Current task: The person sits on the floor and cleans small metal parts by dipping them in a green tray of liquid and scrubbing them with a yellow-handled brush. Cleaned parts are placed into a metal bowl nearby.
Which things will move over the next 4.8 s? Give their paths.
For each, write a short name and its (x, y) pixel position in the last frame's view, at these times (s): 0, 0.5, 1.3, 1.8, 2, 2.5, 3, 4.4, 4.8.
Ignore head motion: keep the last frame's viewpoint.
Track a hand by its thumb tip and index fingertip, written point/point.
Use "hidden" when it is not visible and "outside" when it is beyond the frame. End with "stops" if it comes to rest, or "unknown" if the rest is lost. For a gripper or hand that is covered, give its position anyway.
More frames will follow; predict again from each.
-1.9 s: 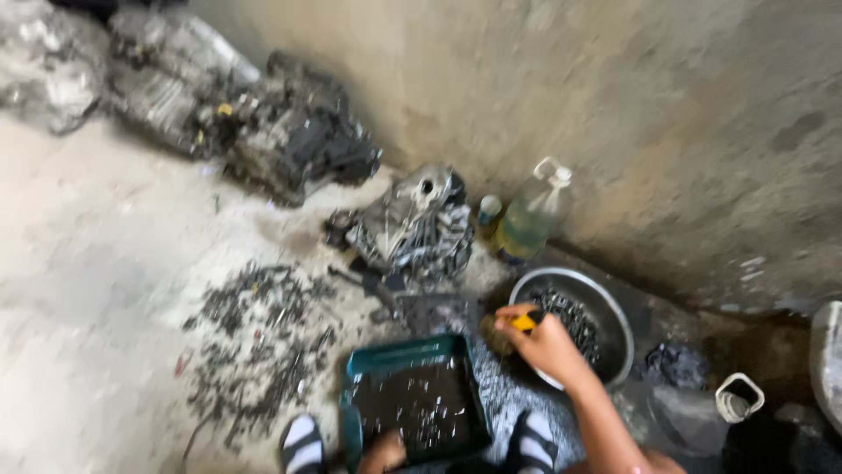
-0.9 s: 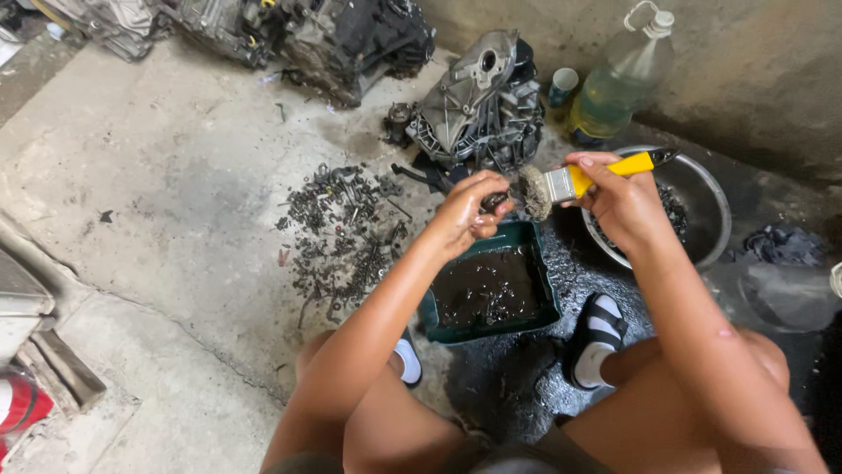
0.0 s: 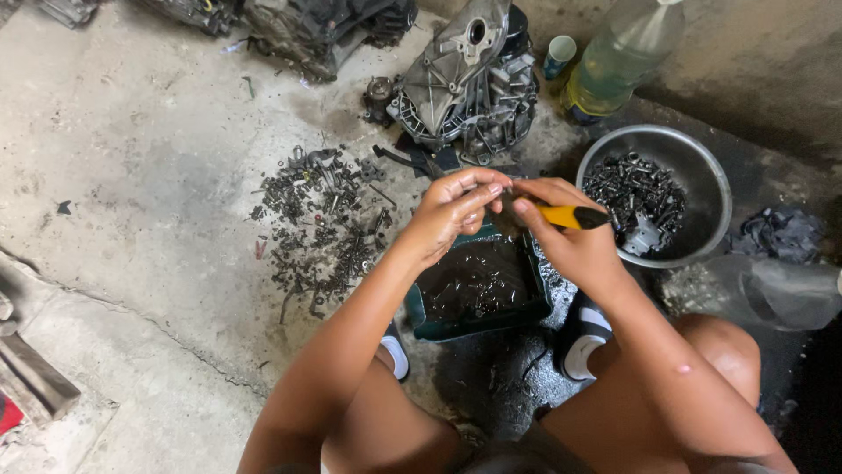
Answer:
left hand: (493, 188)/(503, 182) (496, 192)/(502, 186) (501, 199)/(501, 189) (506, 205)/(503, 188) (507, 204)/(499, 189) (504, 205)/(498, 190) (506, 209)/(502, 192) (494, 189)/(503, 211) (499, 200)/(504, 197)
right hand: (521, 206)/(521, 187) (512, 207)/(515, 192) (532, 190)/(523, 193) (524, 193)/(519, 206) (520, 196)/(516, 206) (520, 200)/(514, 201) (521, 201)/(516, 206) (521, 205)/(522, 188) (516, 212)/(516, 194)

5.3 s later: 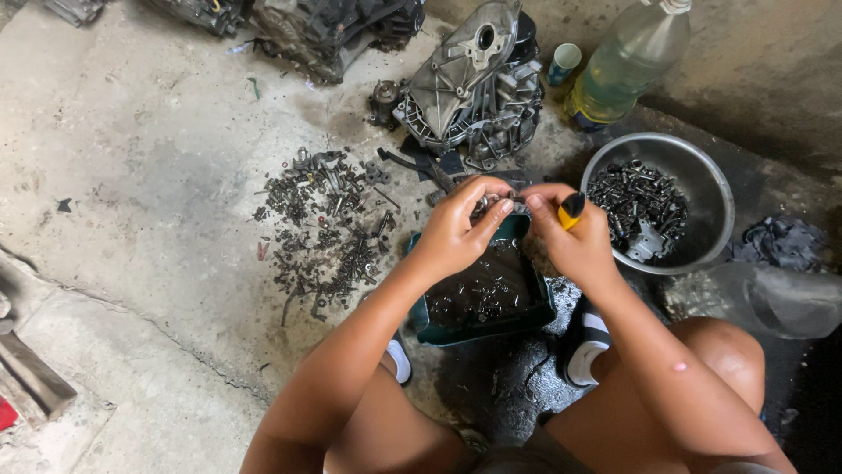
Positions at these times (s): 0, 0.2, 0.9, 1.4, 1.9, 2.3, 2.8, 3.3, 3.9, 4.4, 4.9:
yellow-handled brush: (563, 221) (566, 220) (565, 220) (565, 220) (573, 218) (569, 221) (570, 220) (569, 220) (588, 218) (575, 217) (575, 218)
right hand: (530, 202)/(526, 199) (531, 204)/(530, 207) (528, 203)/(524, 209) (527, 211)/(529, 202) (535, 208)/(532, 200) (535, 213)/(533, 203) (534, 210)/(533, 203) (536, 203)/(528, 213) (547, 200)/(540, 197) (543, 195)/(538, 210) (538, 201)/(533, 213)

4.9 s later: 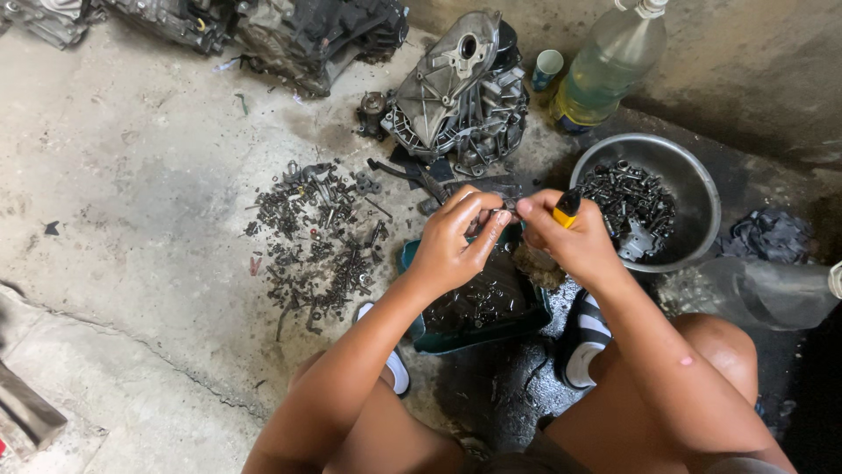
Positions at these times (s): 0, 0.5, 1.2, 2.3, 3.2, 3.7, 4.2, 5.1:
yellow-handled brush: (559, 221) (562, 224) (563, 222) (553, 235) (571, 229) (563, 231) (559, 224) (689, 174)
handful of small metal nuts and washers: (479, 221) (477, 220) hidden (486, 210) (498, 208) (495, 210) stops
left hand: (505, 216)/(500, 206) (506, 213)/(499, 202) (510, 224)/(507, 203) (515, 212)/(513, 198) (521, 214)/(520, 198) (517, 213)/(518, 195) (515, 212)/(510, 197) (484, 216)/(495, 212)
right hand: (522, 206)/(519, 218) (526, 216)/(524, 207) (527, 207)/(523, 225) (528, 201)/(525, 222) (539, 206)/(541, 209) (535, 203)/(543, 217) (523, 212)/(520, 214) (664, 146)/(658, 159)

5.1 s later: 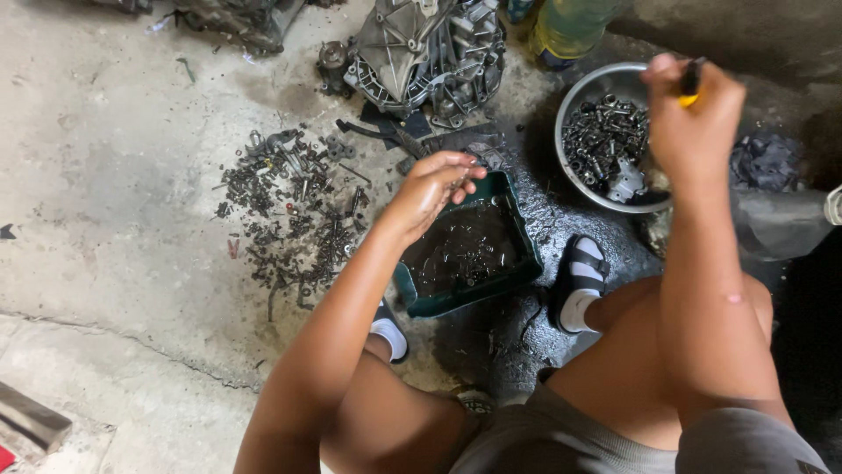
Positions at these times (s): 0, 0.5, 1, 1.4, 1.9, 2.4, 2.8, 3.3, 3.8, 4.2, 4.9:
yellow-handled brush: (684, 103) (519, 190) (529, 177) (636, 119) (552, 168) (524, 186) (642, 112) (571, 166) (520, 195) (532, 179) (565, 193)
left hand: (462, 171)/(473, 166) (467, 160)/(480, 152) (464, 159)/(476, 155) (456, 163)/(475, 151) (467, 154)/(478, 157) (474, 155)/(476, 164) (459, 198)/(459, 173) (465, 163)/(467, 145) (465, 160)/(482, 146) (467, 165)/(472, 158) (462, 258)/(463, 245)
right hand: (656, 72)/(650, 89) (484, 184)/(491, 161) (493, 167)/(495, 156) (599, 100)/(601, 92) (512, 157)/(513, 144) (481, 190)/(475, 174) (600, 96)/(625, 77) (523, 154)/(523, 146) (481, 180)/(478, 164) (498, 171)/(502, 161) (554, 192)/(561, 188)

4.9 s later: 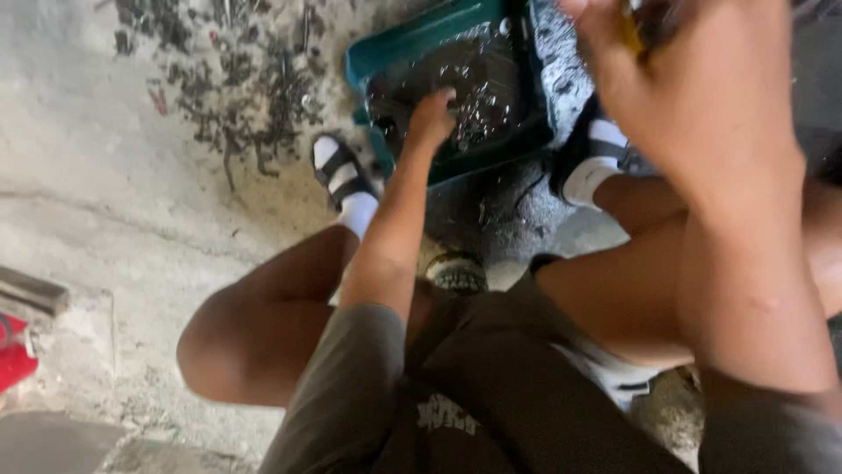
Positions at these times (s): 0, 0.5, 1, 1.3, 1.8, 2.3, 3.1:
yellow-handled brush: (637, 29) (738, 50) (732, 86) (716, 92) (720, 84) (672, 22) (538, 60)
small metal nut: hidden hidden hidden (431, 126) (459, 100) (498, 55) (465, 39)
left hand: (457, 103)/(460, 83) (465, 123)/(471, 98) (442, 119)/(439, 108) (445, 113)/(443, 115) (468, 92)/(469, 88) (487, 68)/(492, 53) (455, 52)/(468, 42)
right hand: (617, 28)/(630, 18) (693, 56)/(704, 10) (689, 86)/(700, 44) (673, 77)/(694, 41) (658, 54)/(676, 27) outside (528, 88)/(520, 63)

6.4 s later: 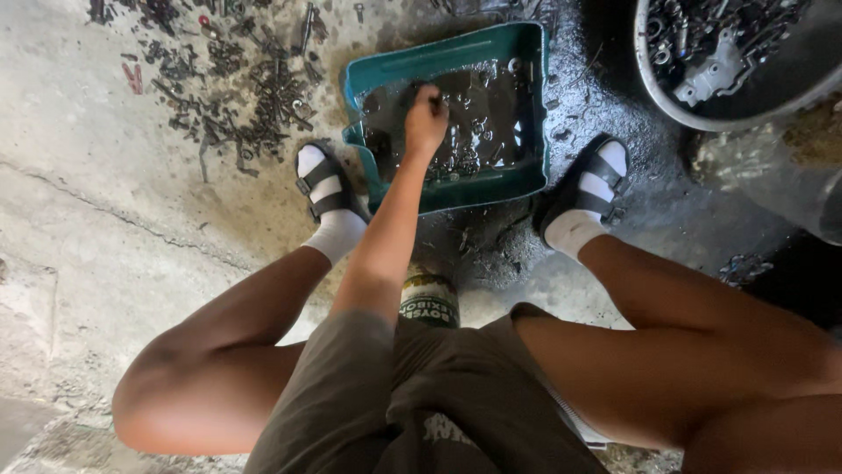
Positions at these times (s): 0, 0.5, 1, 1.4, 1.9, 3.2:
yellow-handled brush: hidden hidden hidden (694, 188) (591, 182) (523, 198)
small dark metal fastener: hidden hidden (434, 156) (456, 145) (459, 114) (487, 143)
left hand: (449, 92)/(440, 80) (444, 117)/(449, 126) (460, 173)/(452, 167) (464, 124)/(473, 126) (450, 112)/(465, 122) (467, 143)/(489, 134)

